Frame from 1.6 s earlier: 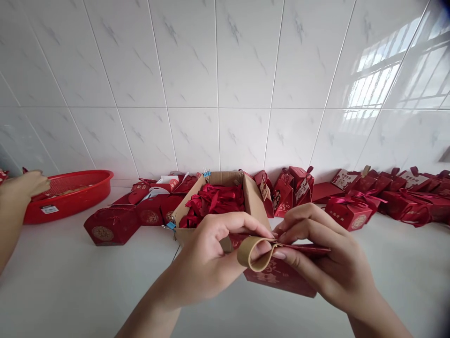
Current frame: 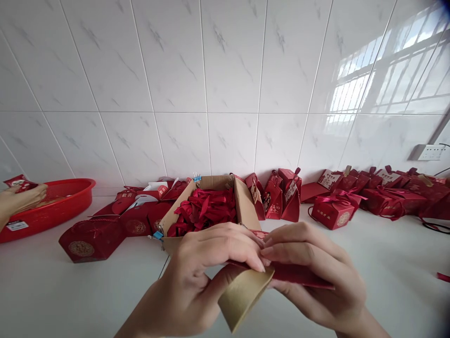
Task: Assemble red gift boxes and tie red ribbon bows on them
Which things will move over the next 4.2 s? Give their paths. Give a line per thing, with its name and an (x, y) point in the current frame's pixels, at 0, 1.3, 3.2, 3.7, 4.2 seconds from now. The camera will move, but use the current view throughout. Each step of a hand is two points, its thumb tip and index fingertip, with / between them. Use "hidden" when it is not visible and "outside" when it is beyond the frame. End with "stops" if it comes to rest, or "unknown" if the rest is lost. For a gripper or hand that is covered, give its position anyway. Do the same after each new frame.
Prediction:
red gift box with tan loop handle: (271, 277) (261, 280) (316, 217) (320, 217) (309, 204)
left hand: (252, 276)/(272, 280) (241, 284)/(269, 277) unknown
right hand: (271, 280)/(264, 260) (271, 278)/(275, 283) (317, 204)/(327, 202) (320, 206)/(324, 205) (314, 198)/(320, 193)

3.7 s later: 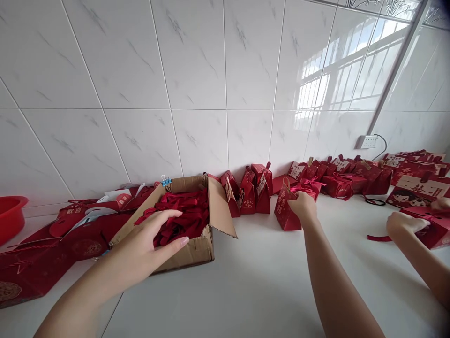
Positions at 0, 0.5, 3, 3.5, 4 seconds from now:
red gift box with tan loop handle: (288, 208) (278, 198) stops
cardboard box of red ribbons: (179, 221) (174, 223) (186, 224) (191, 207) (181, 212)
left hand: (182, 237)/(180, 215) (179, 256)/(184, 245) (192, 257)/(195, 261) (202, 223)/(200, 217) (188, 208)/(189, 200)
right hand: (287, 198)/(291, 197) (281, 191)/(286, 186) (255, 167)/(252, 160) (300, 171)/(299, 156) (246, 187)/(241, 177)

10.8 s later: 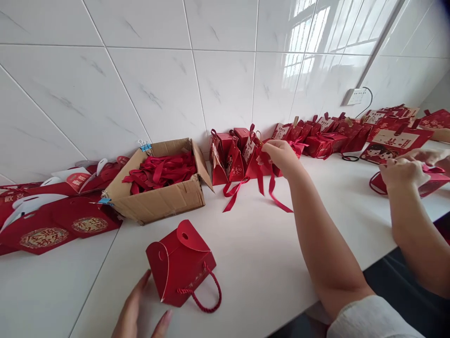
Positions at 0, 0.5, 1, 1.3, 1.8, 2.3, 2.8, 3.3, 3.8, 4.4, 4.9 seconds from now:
red satin ribbon: (266, 174) (248, 170) (238, 167) (225, 174) (206, 176) (212, 182) (207, 176) (204, 173) (212, 201) (213, 227) (222, 222)
right hand: (262, 151)/(266, 155) (248, 153)/(262, 158) (238, 147)/(242, 159) (218, 161)/(219, 169) (223, 171)/(214, 168) (223, 177)/(226, 182) (230, 173)/(238, 179) (250, 160)/(260, 167) (245, 188)/(246, 172) (182, 211)/(200, 223) (183, 209)/(194, 219)

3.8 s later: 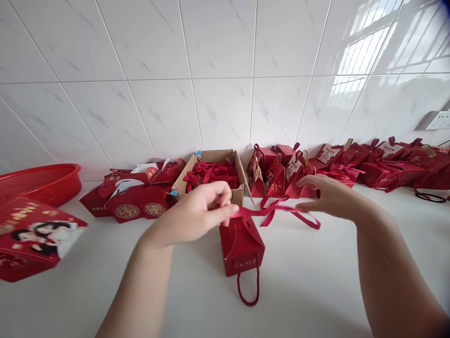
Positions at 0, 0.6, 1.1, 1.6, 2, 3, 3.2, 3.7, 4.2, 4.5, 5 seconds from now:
cardboard box of red ribbons: (211, 177) (211, 177) (211, 177) (211, 177) (211, 177) (209, 183) (207, 185) (199, 187) (200, 187) (207, 188) (197, 174)
red gift box with rope handle: (242, 245) (242, 245) (242, 245) (240, 247) (241, 245) (286, 230) (264, 233) stops
red satin ribbon: (271, 210) (266, 236) (273, 233) (276, 233) (281, 224) (273, 208) (284, 213) (319, 227) stops
red strap handle with gold stud: hidden hidden hidden hidden hidden hidden hidden hidden (209, 187) (219, 189) (283, 172)
left hand: (239, 207)/(218, 210) (258, 219)/(241, 216) (259, 222)/(246, 218) (228, 238)/(223, 221) (237, 236)/(229, 224) (200, 226)/(203, 223) (196, 231)/(205, 225) (194, 233)/(206, 228) (195, 225)/(205, 225) (199, 212)/(204, 210) (221, 208)/(230, 187)
right hand: (295, 205)/(296, 189) (251, 214)/(260, 228) (254, 212)/(256, 224) (257, 206)/(263, 215) (282, 181)/(287, 187) (274, 213)/(268, 210) (248, 202)/(243, 202) unknown

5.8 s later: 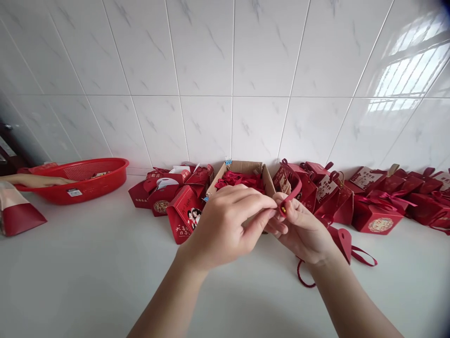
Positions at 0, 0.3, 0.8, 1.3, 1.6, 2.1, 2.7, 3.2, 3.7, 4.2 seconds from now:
red strap handle with gold stud: (295, 186) (284, 199) (293, 208) (304, 216) (306, 206) (319, 210) (340, 232) (345, 244) (315, 257) (349, 234)
red gift box with wedding couple picture: (184, 214) (184, 214) (184, 214) (184, 214) (184, 214) (186, 215) (224, 212) (261, 212) (269, 213) (273, 215)
left hand: (270, 210)/(277, 216) (261, 204)/(266, 213) (265, 211)/(272, 222) (263, 206)/(270, 215) (266, 206)/(267, 213) (189, 207)/(176, 195) (225, 184)/(209, 153) (256, 187)/(248, 184) (270, 197)/(264, 201) (275, 205)/(279, 203)
right hand: (284, 203)/(281, 214) (276, 207)/(273, 204) (281, 220)/(283, 216) (274, 215)/(283, 208) (274, 215)/(278, 201) (283, 205)/(288, 198) (275, 212)/(281, 205) (288, 199)/(294, 191) (282, 203)/(279, 200) (287, 205)/(306, 192)

